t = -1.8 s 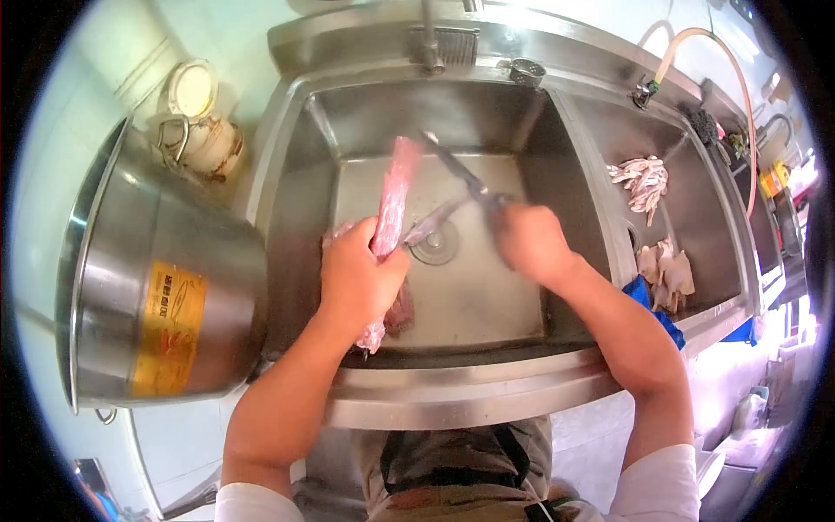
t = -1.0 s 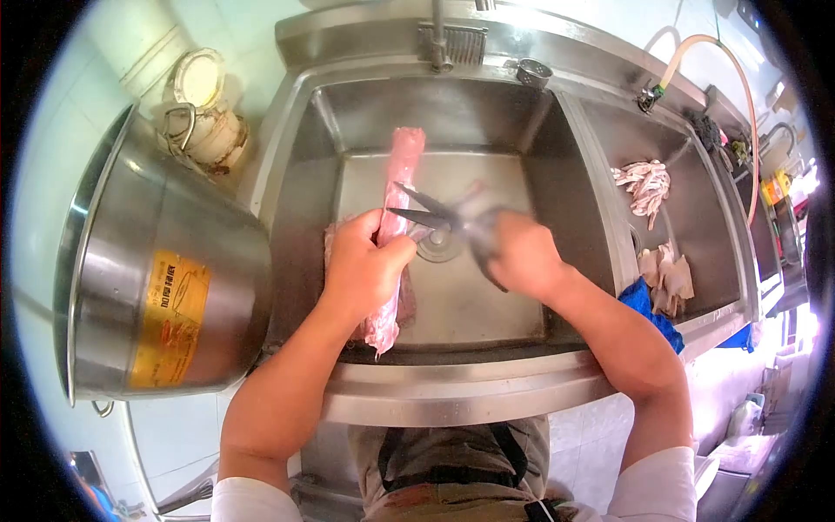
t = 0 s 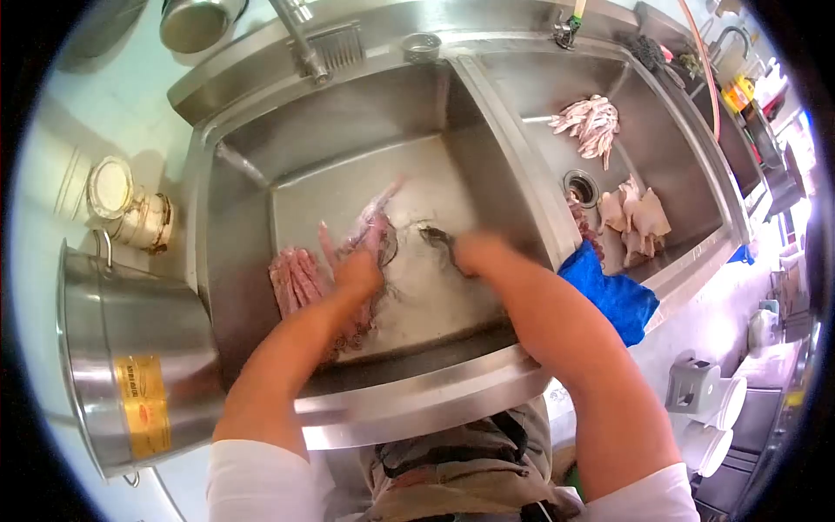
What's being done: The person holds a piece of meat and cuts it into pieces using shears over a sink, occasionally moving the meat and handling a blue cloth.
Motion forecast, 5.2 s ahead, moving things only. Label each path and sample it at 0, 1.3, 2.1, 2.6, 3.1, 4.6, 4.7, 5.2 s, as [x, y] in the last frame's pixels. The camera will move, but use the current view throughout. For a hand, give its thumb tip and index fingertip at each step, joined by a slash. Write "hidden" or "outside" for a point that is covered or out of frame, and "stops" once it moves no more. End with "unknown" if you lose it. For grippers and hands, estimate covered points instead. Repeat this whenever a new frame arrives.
black kitchen shears: [441, 239] [452, 171] [583, 109] [665, 135] [640, 127] [585, 246] [579, 208] [628, 149]
long pink piece of meat: [368, 264] [344, 243] [351, 265] [598, 188] [604, 232] hidden hidden hidden
long pink piece of meat: hidden hidden hidden hidden hidden [319, 265] [347, 247] [409, 239]
left hand: [377, 268]/[369, 248] [354, 227]/[359, 208] [351, 195]/[359, 224] [598, 162]/[592, 161] [617, 165]/[609, 173] [323, 265]/[299, 241] [359, 260]/[345, 238] [389, 278]/[384, 272]
right hand: [469, 262]/[472, 263] [482, 213]/[497, 196] [555, 119]/[538, 149] [652, 140]/[646, 151] [635, 136]/[633, 147] [565, 235]/[566, 238] [577, 215]/[579, 222] [619, 173]/[626, 188]

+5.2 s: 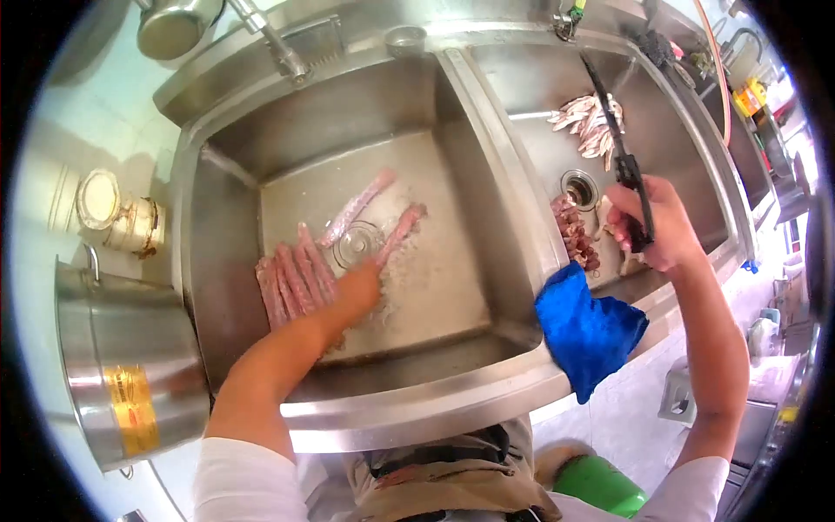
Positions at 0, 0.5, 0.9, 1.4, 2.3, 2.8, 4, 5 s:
black kitchen shears: [624, 159] [397, 157] [353, 232] [342, 254] [348, 248] [353, 243] [339, 241] [344, 235]
long pink piece of meat: [393, 241] [315, 241] [270, 216] [238, 224] [238, 214] [229, 219] [216, 231] [254, 228]
left hand: [371, 281]/[366, 275] [300, 275]/[303, 270] [224, 240]/[269, 256] [197, 253]/[241, 248] [190, 259]/[244, 241] [187, 261]/[239, 240] [184, 269]/[239, 249] [254, 267]/[259, 248]
right hand: [611, 188]/[619, 204] [396, 200]/[405, 212] [381, 265]/[374, 242] [376, 274]/[386, 265] [379, 281]/[387, 272] [374, 269]/[388, 263] [372, 264]/[385, 254] [381, 270]/[380, 253]

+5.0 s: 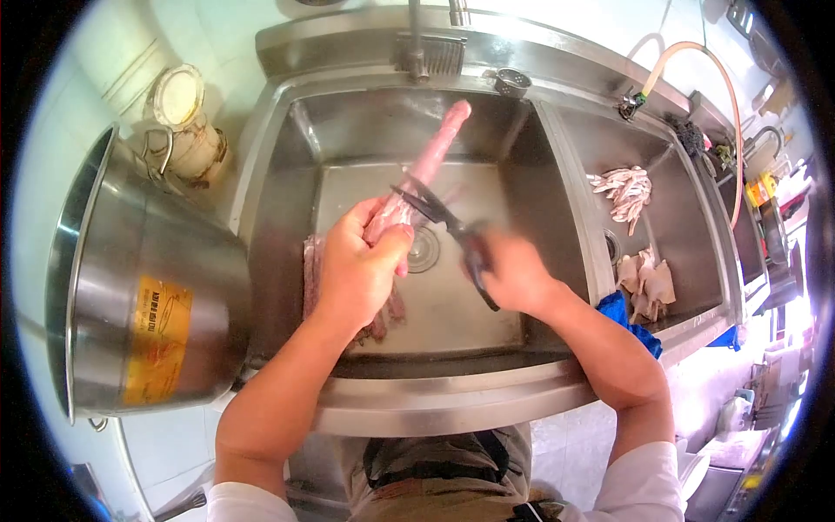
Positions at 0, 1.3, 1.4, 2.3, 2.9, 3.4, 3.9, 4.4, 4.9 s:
black kitchen shears: [455, 227] [473, 228] [461, 237] [456, 228] [458, 226] [455, 231] [474, 215] [484, 235] [461, 224]
long pink piece of meat: [412, 187] [401, 196] [397, 197] [398, 195] [399, 191] [399, 186] [402, 223] [426, 243] [404, 212]
left hand: [407, 222]/[401, 209] [405, 240]/[402, 214] [402, 241]/[401, 215] [406, 243]/[402, 215] [404, 238]/[400, 215] [406, 242]/[403, 214] [403, 244]/[399, 231] [406, 268]/[402, 261] [393, 251]/[383, 246]
right hand: [483, 266]/[484, 251] [493, 256]/[502, 250] [488, 258]/[499, 250] [484, 254]/[497, 250] [488, 248]/[498, 245] [482, 257]/[493, 250] [489, 255]/[502, 255] [512, 267]/[513, 263] [485, 262]/[491, 255]

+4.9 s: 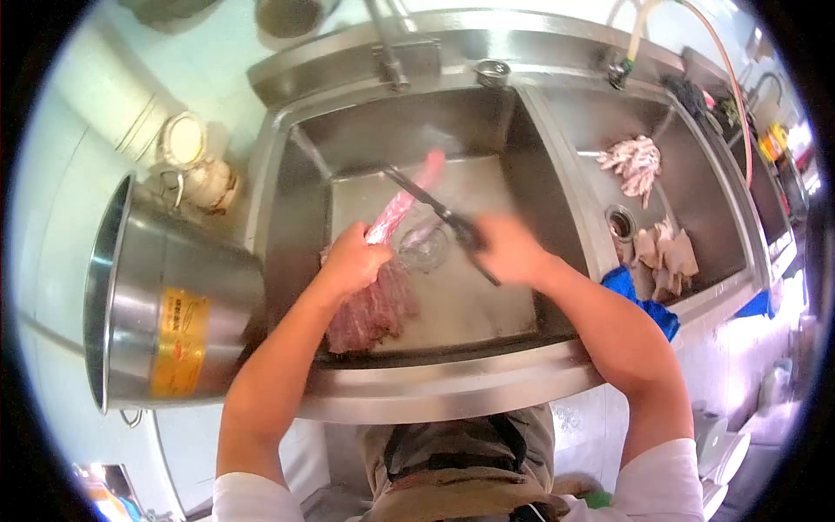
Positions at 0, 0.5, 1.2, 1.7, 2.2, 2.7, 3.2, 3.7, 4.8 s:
black kitchen shears: [449, 217] [422, 255] [483, 186] [460, 196] [414, 275] [425, 271] [418, 275] stops
long pink piece of meat: [393, 213] [374, 213] [435, 230] [424, 243] [333, 216] [319, 221] [330, 220] [337, 217] [328, 221]
left hand: [386, 249]/[379, 246] [361, 261]/[350, 240] [421, 285]/[403, 255] [398, 241]/[432, 267] [318, 212]/[350, 222] [303, 215]/[337, 219] [313, 219]/[350, 224] [315, 218]/[354, 221] [306, 217]/[348, 220]
right hand: [476, 250]/[482, 243] [459, 272]/[465, 254] [451, 208]/[454, 233] [427, 232]/[433, 243] [443, 297]/[448, 272] [438, 298]/[444, 288] [441, 289]/[450, 278] [439, 288]/[448, 271] [437, 279]/[433, 269]

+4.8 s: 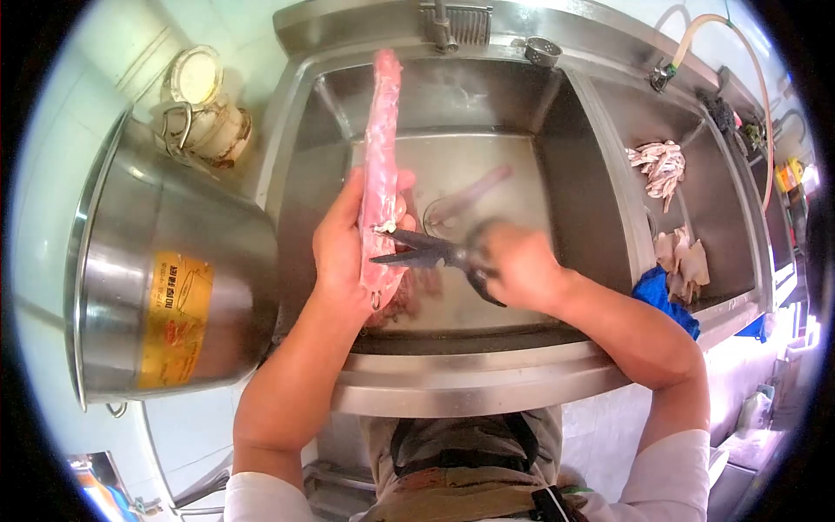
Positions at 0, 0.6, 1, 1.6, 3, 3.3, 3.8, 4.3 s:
black kitchen shears: [457, 254] [456, 244] [467, 223] [477, 228] [484, 199] [498, 180] [492, 186] [488, 190]
long pink piece of meat: [380, 179] [388, 179] [380, 174] [392, 171] [412, 185] [409, 183] [420, 187] [423, 195]
left hand: [352, 170]/[405, 180] [359, 171]/[409, 178] [344, 173]/[401, 180] [354, 172]/[415, 177] [435, 224]/[429, 214] [428, 221]/[424, 210] [432, 230]/[431, 217] [438, 241]/[437, 228]
right hand: [483, 259]/[481, 247] [478, 259]/[494, 246] [481, 255]/[489, 243] [484, 257]/[490, 250] [514, 225]/[524, 210] [520, 218]/[529, 207] [520, 218]/[531, 211] [516, 220]/[529, 214]

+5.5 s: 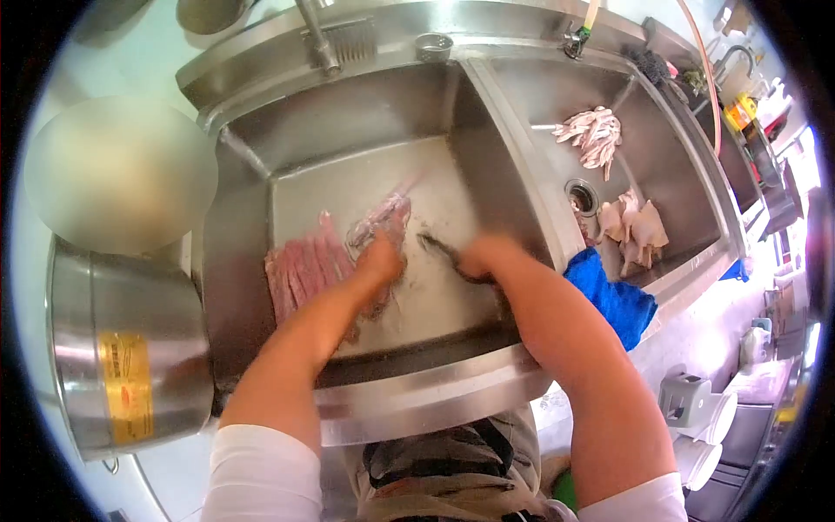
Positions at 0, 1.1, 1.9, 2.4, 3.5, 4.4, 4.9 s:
black kitchen shears: [451, 253] [388, 183] [395, 183] [404, 179] [366, 235] [359, 256] [363, 251]
long pink piece of meat: [388, 248] [300, 243] [297, 240] [290, 233] [279, 242] [264, 253] [259, 253]
left hand: [393, 260]/[386, 236] [313, 234]/[312, 243] [310, 240]/[307, 236] [301, 237]/[298, 226] [258, 213]/[282, 218] [234, 207]/[271, 207] [233, 210]/[267, 207]
right hand: [474, 267]/[477, 266] [421, 209]/[435, 194] [426, 205]/[440, 197] [432, 212]/[437, 199] [401, 255]/[407, 237] [391, 268]/[387, 252] [386, 279]/[394, 266]

